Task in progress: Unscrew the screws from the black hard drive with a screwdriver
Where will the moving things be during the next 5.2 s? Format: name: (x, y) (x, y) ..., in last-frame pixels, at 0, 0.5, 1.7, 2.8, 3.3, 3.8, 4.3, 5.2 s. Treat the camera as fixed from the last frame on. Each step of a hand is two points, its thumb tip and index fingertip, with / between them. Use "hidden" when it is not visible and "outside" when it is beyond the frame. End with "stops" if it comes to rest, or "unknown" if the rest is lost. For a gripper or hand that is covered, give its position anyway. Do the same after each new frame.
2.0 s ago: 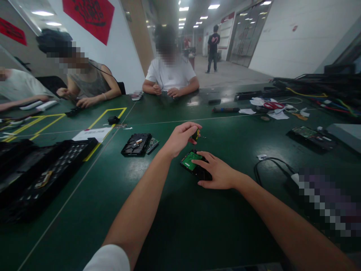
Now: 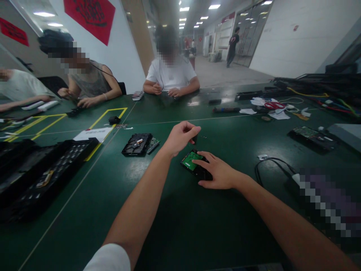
left hand: (201, 127)/(197, 130) (199, 124)/(200, 130) (203, 130)/(201, 128) (203, 129)/(204, 132) (202, 128)/(195, 132) (203, 129)/(197, 132) (201, 127)/(200, 132) (200, 126)/(199, 129)

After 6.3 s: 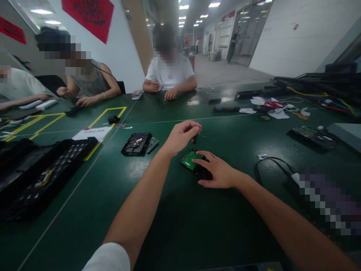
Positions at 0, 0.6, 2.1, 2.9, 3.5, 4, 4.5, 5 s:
left hand: (200, 128)/(201, 128) (203, 126)/(202, 130) (201, 127)/(200, 132) (200, 126)/(198, 129) (203, 128)/(195, 131) (202, 129)/(204, 131) (202, 129)/(203, 130) (205, 135)/(200, 132)
right hand: (200, 183)/(193, 160) (200, 183)/(192, 160) (193, 167)/(194, 156) (199, 162)/(198, 150) (200, 163)/(199, 152) stops

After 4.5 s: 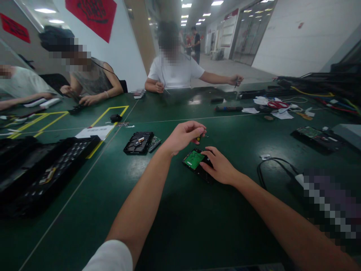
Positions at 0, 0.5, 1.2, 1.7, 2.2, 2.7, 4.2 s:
left hand: (205, 129)/(206, 130) (208, 134)/(203, 132) (204, 126)/(204, 130) (206, 128)/(198, 132) (203, 127)/(206, 130) (199, 126)/(202, 127) (205, 132)/(208, 132)

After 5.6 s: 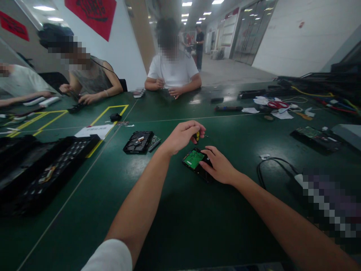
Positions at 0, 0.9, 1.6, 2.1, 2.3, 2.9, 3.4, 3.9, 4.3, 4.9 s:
left hand: (202, 127)/(205, 132) (201, 123)/(204, 129) (207, 132)/(202, 129) (203, 126)/(206, 131) (206, 129)/(201, 131) (203, 128)/(203, 126) (205, 130)/(199, 129) (205, 129)/(205, 129) (208, 133)/(203, 131) (202, 128)/(208, 127)

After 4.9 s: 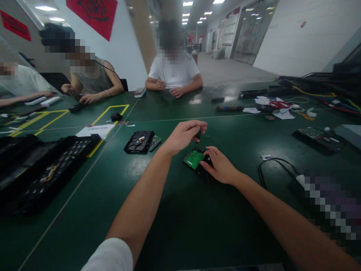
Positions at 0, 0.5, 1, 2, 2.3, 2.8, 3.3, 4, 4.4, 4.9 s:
left hand: (202, 128)/(208, 127) (209, 135)/(204, 133) (206, 128)/(200, 132) (204, 129)/(201, 130) (201, 123)/(204, 130) (203, 125)/(204, 130) (204, 127)/(202, 131) (205, 127)/(205, 129) (207, 128)/(205, 129) (207, 130)/(199, 131)

